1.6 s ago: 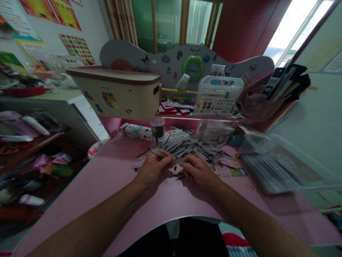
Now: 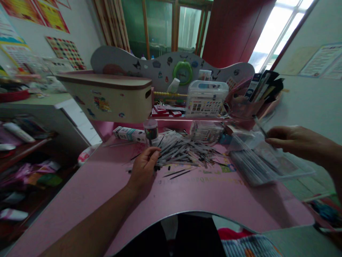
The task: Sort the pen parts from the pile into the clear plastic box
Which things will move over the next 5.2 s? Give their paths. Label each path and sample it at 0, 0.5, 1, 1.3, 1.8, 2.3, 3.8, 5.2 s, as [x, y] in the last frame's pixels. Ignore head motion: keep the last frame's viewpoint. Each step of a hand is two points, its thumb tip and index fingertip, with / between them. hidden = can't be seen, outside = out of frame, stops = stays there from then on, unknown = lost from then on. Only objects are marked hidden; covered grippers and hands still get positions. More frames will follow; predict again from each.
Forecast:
left hand: [159, 152]/[161, 152] [157, 152]/[158, 149] [155, 151]/[156, 149] [150, 147]/[151, 145] [152, 149]/[153, 147] [161, 157]/[164, 154] [157, 152]/[162, 151] [161, 159]/[166, 157]

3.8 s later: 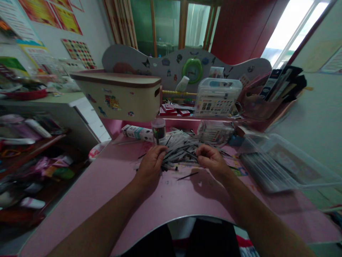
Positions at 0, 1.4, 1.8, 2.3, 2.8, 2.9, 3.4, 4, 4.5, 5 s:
left hand: [165, 152]/[169, 150] [168, 159]/[174, 157] [170, 156]/[170, 151] [171, 158]/[169, 140] [173, 163]/[178, 158] [173, 163]/[179, 159] [174, 164]/[180, 160] [174, 164]/[180, 161] [174, 165]/[181, 162] [175, 166]/[181, 164]
right hand: [198, 159]/[199, 157] [213, 146]/[196, 150] [189, 160]/[187, 162] [178, 174]/[177, 177] [193, 156]/[191, 156] [195, 153]/[193, 152] [191, 156]/[191, 156] [190, 157]/[190, 159] [190, 158]/[191, 158] [190, 159]/[192, 162]

